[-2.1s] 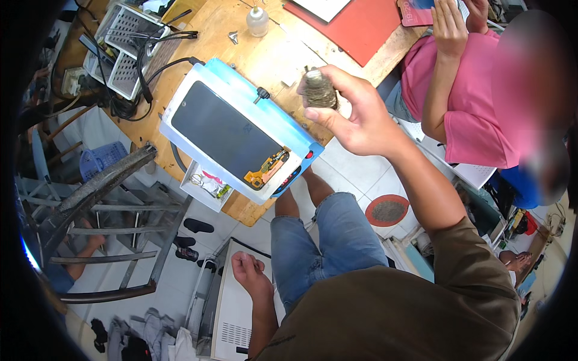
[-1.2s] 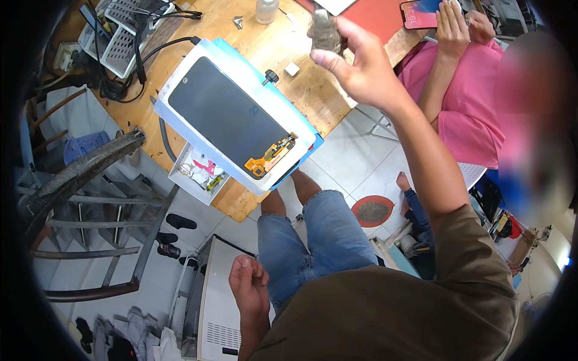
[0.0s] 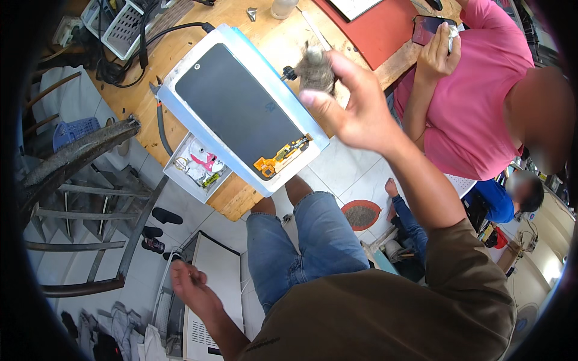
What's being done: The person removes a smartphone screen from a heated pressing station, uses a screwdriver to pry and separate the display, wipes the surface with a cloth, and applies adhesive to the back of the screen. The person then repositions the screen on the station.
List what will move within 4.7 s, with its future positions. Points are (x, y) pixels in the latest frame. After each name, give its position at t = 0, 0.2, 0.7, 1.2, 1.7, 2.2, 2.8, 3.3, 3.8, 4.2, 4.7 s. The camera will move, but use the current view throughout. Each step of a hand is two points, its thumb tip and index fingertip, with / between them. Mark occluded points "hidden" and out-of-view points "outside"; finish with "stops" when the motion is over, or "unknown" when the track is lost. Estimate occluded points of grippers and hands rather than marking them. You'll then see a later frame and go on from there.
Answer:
wire spool: (316, 71) (333, 61) (316, 60) (345, 4) hidden hidden outside outside outside outside (265, 33)
small cutting wire handle: hidden hidden hidden hidden (151, 163) (159, 158) (145, 158) (135, 158) (158, 149) (132, 172) (112, 193)
left hand: (179, 263)/(184, 266) (160, 242)/(166, 243) (113, 194)/(116, 194) (136, 163)/(140, 161) (151, 154)/(155, 153) (161, 152)/(162, 152) (107, 165)/(111, 163) (135, 150)/(139, 149) (167, 140)/(171, 138) (119, 152)/(123, 151) (94, 175)/(97, 171)
right hand: (303, 96)/(303, 62) (317, 86)/(317, 58) (305, 94)/(299, 61) (328, 19)/(328, 0) outside outside (286, 14)/outside outside outside (304, 2)/outside (258, 57)/(261, 28)

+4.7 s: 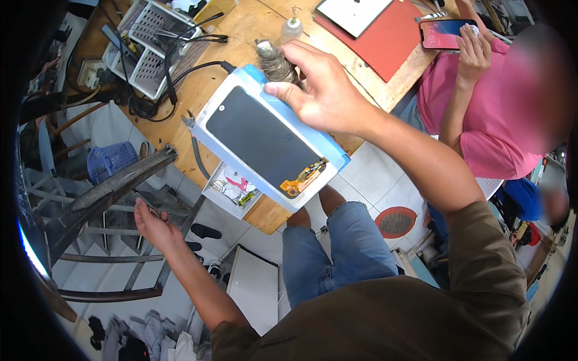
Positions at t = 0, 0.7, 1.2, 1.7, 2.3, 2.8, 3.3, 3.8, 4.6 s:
wire spool: (276, 65) (317, 79) (434, 110) (355, 110) (360, 67) outside (276, 69) (375, 4) (364, 10)
small cutting wire handle: (154, 212) (196, 208) (244, 201) hidden hidden (204, 165) (159, 218) (176, 148) (134, 100)
left hand: (136, 196)/(138, 193) (214, 256)/(222, 261) (245, 189)/(253, 189) (244, 267)/(249, 268) (178, 223)/(184, 224) (209, 152)/(211, 150) (140, 201)/(143, 201) (187, 129)/(187, 136) (145, 75)/(148, 80)
right hand: (274, 89)/(272, 61) (312, 104)/(312, 83) (422, 118)/(423, 105) (344, 132)/(343, 111) (347, 87)/(345, 65) outside (277, 98)/(277, 72) (359, 9)/(365, 4) (349, 19)/(351, 11)

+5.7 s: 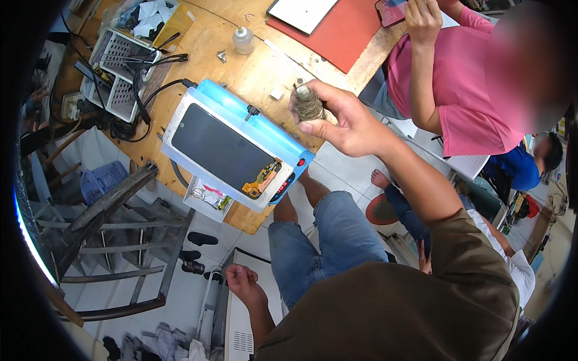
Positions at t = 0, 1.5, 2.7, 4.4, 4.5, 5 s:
wire spool: (307, 104) (213, 55) (205, 187) (175, 186) (184, 191) (184, 191)
phone display panel with orange flex cable: (225, 151) (225, 151) (222, 148) (229, 154) (230, 154) (311, 151)
left hand: (239, 266)/(239, 268) (133, 210)/(138, 211) (220, 195)/(201, 180) (183, 196)/(167, 192) (182, 195)/(166, 191) (198, 207)/(180, 203)
right hand: (300, 128)/(290, 104) (213, 70)/(216, 49) (251, 200)/(255, 153) (260, 200)/(271, 154) (261, 200)/(272, 154) (356, 199)/(309, 167)

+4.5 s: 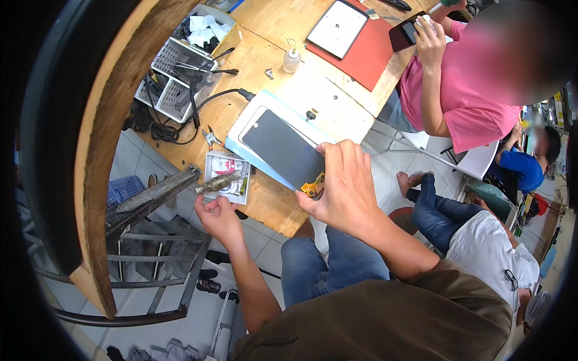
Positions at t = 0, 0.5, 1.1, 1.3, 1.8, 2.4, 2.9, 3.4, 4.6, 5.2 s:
phone display panel with orange flex cable: (284, 151) (356, 143) (267, 200) (256, 197) (257, 195) (267, 202) (267, 161) (268, 141) (250, 126) (227, 131)
clear phone front glass: hidden (285, 144) (285, 144) (285, 144) (283, 152) (267, 141) (382, 147) (391, 206) (410, 192) (446, 178)
left hand: (220, 198)/(202, 195) (235, 211)/(215, 208) (259, 206)/(266, 193) (248, 205)/(256, 189) (248, 200)/(257, 178) (253, 207)/(258, 180) (260, 167)/(269, 174) (268, 142)/(257, 162) (247, 126)/(237, 129) (237, 131)/(222, 142)
right hand: (309, 193)/(323, 150) (395, 178)/(354, 158) (353, 175)/(339, 168) (334, 162)/(335, 147) (323, 166)/(328, 145) (294, 182)/(301, 139) (391, 158)/(386, 154) (394, 209)/(391, 211) (412, 198)/(407, 197) (446, 181)/(442, 182)

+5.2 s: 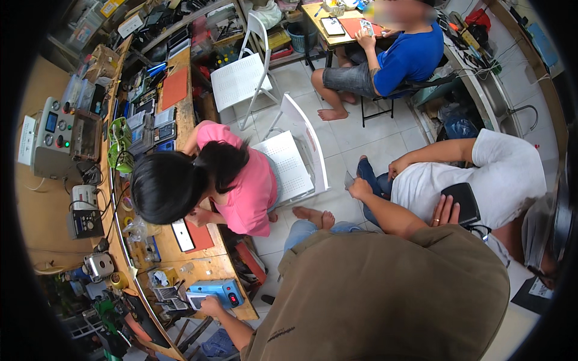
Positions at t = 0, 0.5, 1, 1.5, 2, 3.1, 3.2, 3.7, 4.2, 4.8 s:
clear phone front glass: (350, 181) (366, 146) (308, 96) (231, 147) hidden hidden hidden hidden hidden hidden
blue electric glue remover tool: hidden hidden hidden hidden hidden (197, 48) (222, 39) (317, 86) (315, 156) (293, 321)
left hand: (205, 297)/(207, 302) (210, 305)/(211, 312) (288, 286)/(293, 289) (350, 209)/(354, 218) (300, 165)/(304, 172) (296, 130)/(301, 130) (285, 117)/(285, 117) (308, 224)/(310, 215) (120, 208)/(114, 210) (254, 340)/(253, 339)
right hand: (351, 186)/(354, 185) (372, 146)/(372, 149) (316, 96)/(314, 95) (229, 141)/(230, 141) (227, 148)/(227, 152) (193, 45)/(192, 59) (230, 40)/(222, 56) (336, 87)/(323, 105) (333, 157)/(318, 174) (294, 334)/(286, 329)

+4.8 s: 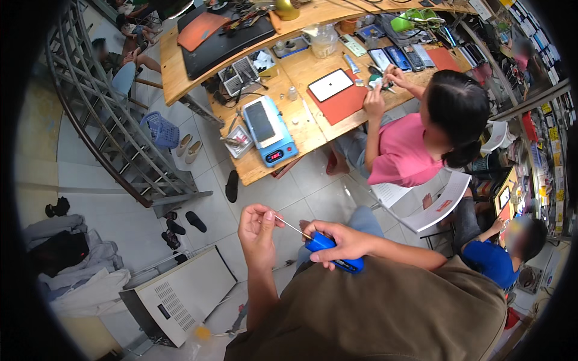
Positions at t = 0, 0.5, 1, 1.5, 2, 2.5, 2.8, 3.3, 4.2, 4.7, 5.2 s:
blue electric glue remover tool: (332, 252) (238, 199) (231, 157) (231, 153) (228, 155) (228, 171) (230, 178) (227, 152) (228, 162) (231, 170) (231, 182)
thin metal blade tool: hidden hidden hidden hidden hidden hidden hidden (243, 104) (254, 120) stops
left hand: (274, 210)/(271, 206) (190, 152)/(186, 148) (245, 113)/(252, 112) (246, 110)/(256, 110) (247, 110)/(256, 107) (252, 115)/(256, 106) (252, 115)/(255, 105) (242, 116)/(242, 114) (252, 121)/(251, 118) stops
right hand: (313, 259)/(305, 245) (226, 197)/(223, 187) (231, 150)/(239, 146) (233, 146)/(239, 141) (232, 149)/(240, 144) (230, 167)/(238, 160) (229, 175)/(239, 166) (225, 148)/(236, 140) (230, 158)/(239, 152) (232, 167)/(241, 159) (231, 180)/(240, 172)

